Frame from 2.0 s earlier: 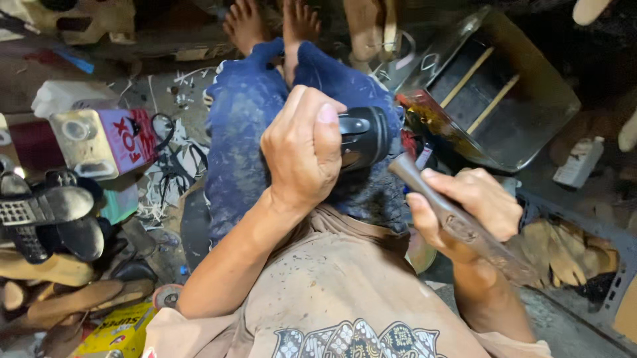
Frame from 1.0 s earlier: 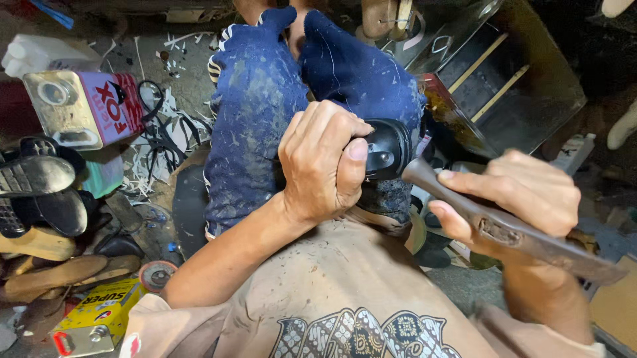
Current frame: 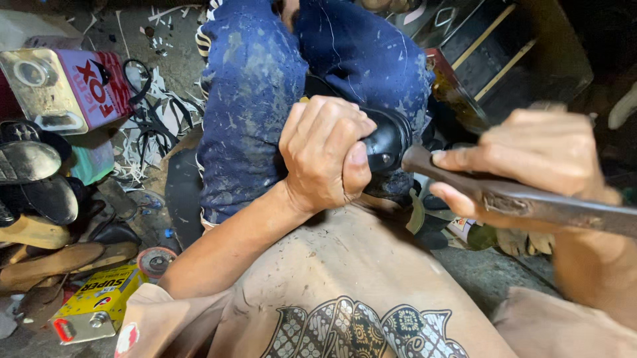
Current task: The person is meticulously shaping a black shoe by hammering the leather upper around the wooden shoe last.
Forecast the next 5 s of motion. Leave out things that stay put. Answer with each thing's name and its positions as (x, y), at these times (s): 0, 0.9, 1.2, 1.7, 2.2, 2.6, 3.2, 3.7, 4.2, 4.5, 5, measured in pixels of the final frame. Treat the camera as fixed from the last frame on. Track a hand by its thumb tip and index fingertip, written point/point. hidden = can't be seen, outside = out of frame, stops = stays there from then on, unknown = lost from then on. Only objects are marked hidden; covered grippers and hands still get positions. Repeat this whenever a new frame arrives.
black shoe on wooden last: (372, 133) (351, 116) (358, 131) (341, 101) (339, 101) (331, 103) (338, 102) (333, 97) (337, 96) (340, 94) (342, 157)
cobbler's hammer: (508, 202) (500, 183) (481, 160) (512, 210) (456, 231) (458, 202) (464, 217) (446, 194) (428, 192) (441, 180) (535, 191)
left hand: (360, 151)/(369, 135) (355, 154)/(367, 138) (355, 165)/(363, 144) (345, 113)/(349, 107) (329, 113)/(329, 98) (325, 118)/(327, 107) (331, 124)/(329, 96) (330, 134)/(326, 101) (336, 140)/(332, 102) (337, 142)/(334, 102) (327, 149)/(318, 102)
right hand: (433, 194)/(442, 167) (426, 173)/(437, 155) (418, 176)/(424, 149) (456, 193)/(463, 175) (408, 197)/(428, 184) (402, 184)/(415, 170) (414, 199)/(425, 182) (392, 189)/(401, 174) (375, 178)/(388, 168) (387, 165)/(399, 149) (461, 192)/(462, 168)

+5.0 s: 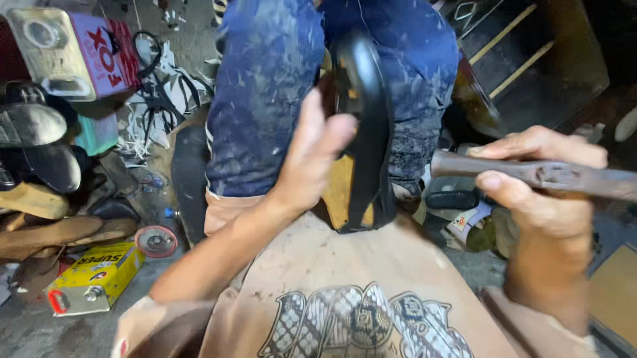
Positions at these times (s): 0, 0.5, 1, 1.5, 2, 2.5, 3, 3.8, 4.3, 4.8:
black shoe on wooden last: (360, 134) (349, 142) (349, 138) (350, 138) (350, 139) (350, 137) (351, 135) (357, 134) stops
cobbler's hammer: (557, 177) (444, 219) (447, 200) (442, 176) (440, 197) (451, 160) (451, 197) (489, 191) (484, 168) (502, 152)
left hand: (347, 122)/(340, 77) (360, 120)/(343, 85) (348, 114)/(345, 84) (346, 117)/(352, 87) (345, 119)/(353, 89) (349, 125)/(355, 90) (358, 113)/(363, 75) (371, 105)/(376, 83) (368, 108)/(360, 57) (367, 109)/(364, 61)
right hand: (479, 176)/(481, 152) (393, 204)/(400, 185) (399, 183)/(402, 167) (390, 168)/(402, 161) (396, 171)/(415, 157) (392, 154)/(409, 143) (405, 175)/(420, 157) (428, 174)/(439, 150) (423, 151)/(436, 136) (430, 142)/(440, 121)

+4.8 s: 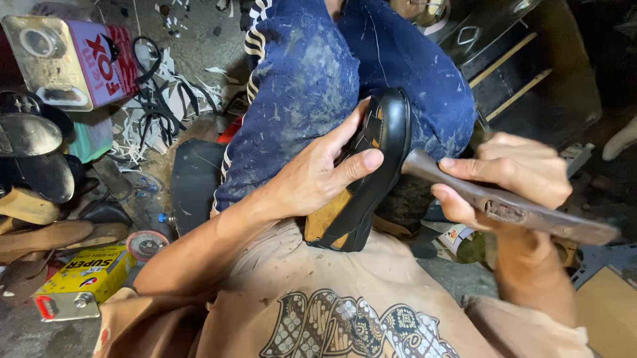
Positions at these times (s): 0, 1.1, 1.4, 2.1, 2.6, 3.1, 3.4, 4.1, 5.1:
black shoe on wooden last: (364, 174) (369, 170) (369, 170) (369, 167) (405, 168) (381, 139) (377, 146) (364, 175) (362, 174)
cobbler's hammer: (506, 210) (527, 193) (539, 164) (549, 124) (604, 197) (530, 239) (523, 242) (554, 277) (565, 281)
left hand: (377, 158)/(373, 101) (380, 163)/(377, 105) (381, 161)/(378, 104) (382, 163)/(385, 104) (370, 200)/(426, 109) (408, 164)/(400, 80) (397, 172)/(402, 91) (403, 197)/(402, 130) (394, 181)/(419, 148)
right hand: (436, 191)/(446, 171) (452, 176)/(459, 152) (449, 161)/(456, 139) (461, 136)/(466, 110) (544, 183)/(547, 158) (473, 202)/(490, 179) (458, 203)/(473, 180) (455, 254)/(465, 228) (466, 250)/(479, 219)

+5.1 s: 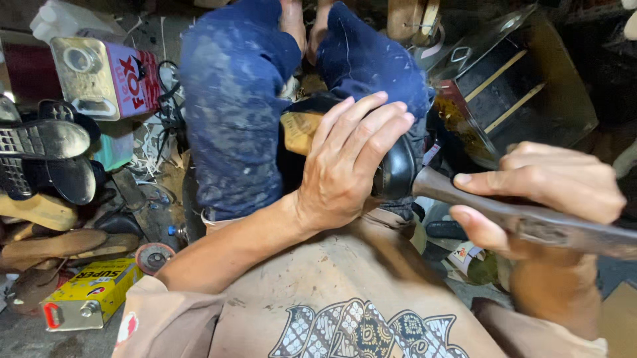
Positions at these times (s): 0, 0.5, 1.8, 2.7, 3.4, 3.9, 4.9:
black shoe on wooden last: (356, 147) (352, 155) (359, 162) (356, 118) (349, 112) (346, 111) (343, 158)
cobbler's hammer: (542, 229) (518, 238) (508, 234) (475, 251) (471, 226) (466, 191) (524, 67)
left hand: (385, 152)/(407, 122) (406, 197)/(403, 143) (345, 150)/(329, 127) (348, 98)/(345, 93) (346, 112)/(323, 91) (345, 121)/(314, 95) (353, 183)/(347, 170)
right hand: (451, 209)/(462, 183) (444, 218)/(453, 191) (456, 218)/(460, 202) (423, 223)/(437, 202) (416, 204)/(431, 186) (404, 191)/(414, 182) (460, 96)/(457, 85)

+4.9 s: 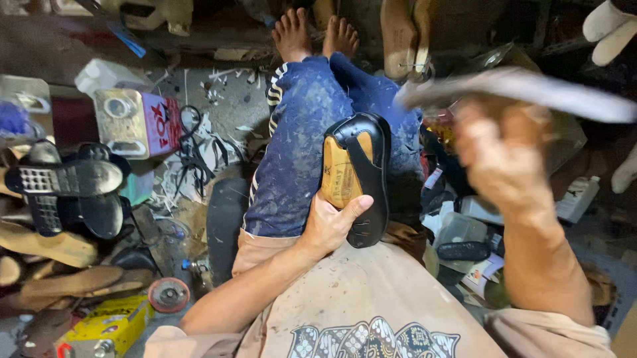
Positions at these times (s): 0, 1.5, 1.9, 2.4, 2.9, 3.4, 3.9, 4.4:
black shoe on wooden last: (356, 177) (350, 175) (354, 168) (352, 165) (348, 171) (349, 165) (335, 157) (336, 154)
cobbler's hammer: (508, 92) (464, 163) (493, 156) (508, 172) (476, 194) (546, 173) (458, 174) (528, 173)
left hand: (367, 199)/(360, 189) (364, 200)/(353, 183) (370, 196)/(357, 178) (365, 195)/(357, 183) (363, 195)/(351, 174) (369, 188)/(354, 170) (356, 180)/(348, 170) (353, 180)/(341, 159)
right hand: (456, 117)/(453, 108) (421, 172)/(422, 170) (476, 166)/(465, 174) (483, 179)/(454, 204) (445, 203)/(423, 235) (525, 185)/(517, 184) (422, 186)/(447, 159) (468, 189)/(484, 164)

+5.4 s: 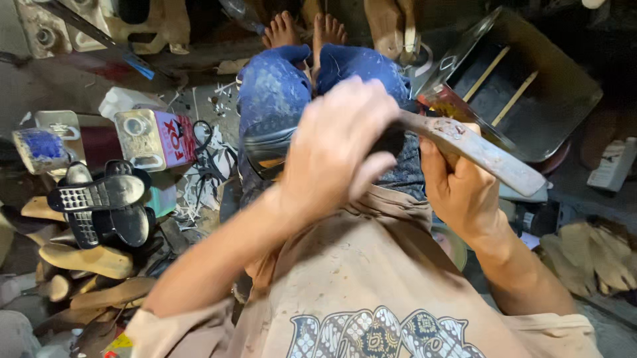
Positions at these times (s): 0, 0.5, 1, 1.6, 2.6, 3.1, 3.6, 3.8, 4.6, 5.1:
black shoe on wooden last: (318, 147) (323, 137) (327, 144) (326, 139) (380, 153) (377, 160) (373, 160) (373, 163) (376, 154) (383, 150)
cobbler's hammer: (453, 134) (455, 114) (486, 130) (471, 121) (528, 102) (503, 92) (495, 104) (446, 129) (530, 76) (536, 75)
left hand: (386, 168)/(380, 135) (374, 149)/(343, 124) (374, 153)/(345, 127) (374, 154)/(345, 127) (410, 161)/(394, 131) (426, 155)/(405, 131) (427, 156)/(407, 133) (430, 157)/(403, 127) (431, 157)/(383, 95) (431, 156)/(384, 94)
right hand: (429, 147)/(428, 133) (447, 136)/(446, 132) (474, 156)/(517, 147) (461, 141)/(454, 136) (497, 121)/(500, 115) (480, 127)/(477, 113) (474, 135)/(481, 132) (453, 143)/(443, 134) (513, 108)/(495, 109) (497, 104)/(503, 138)

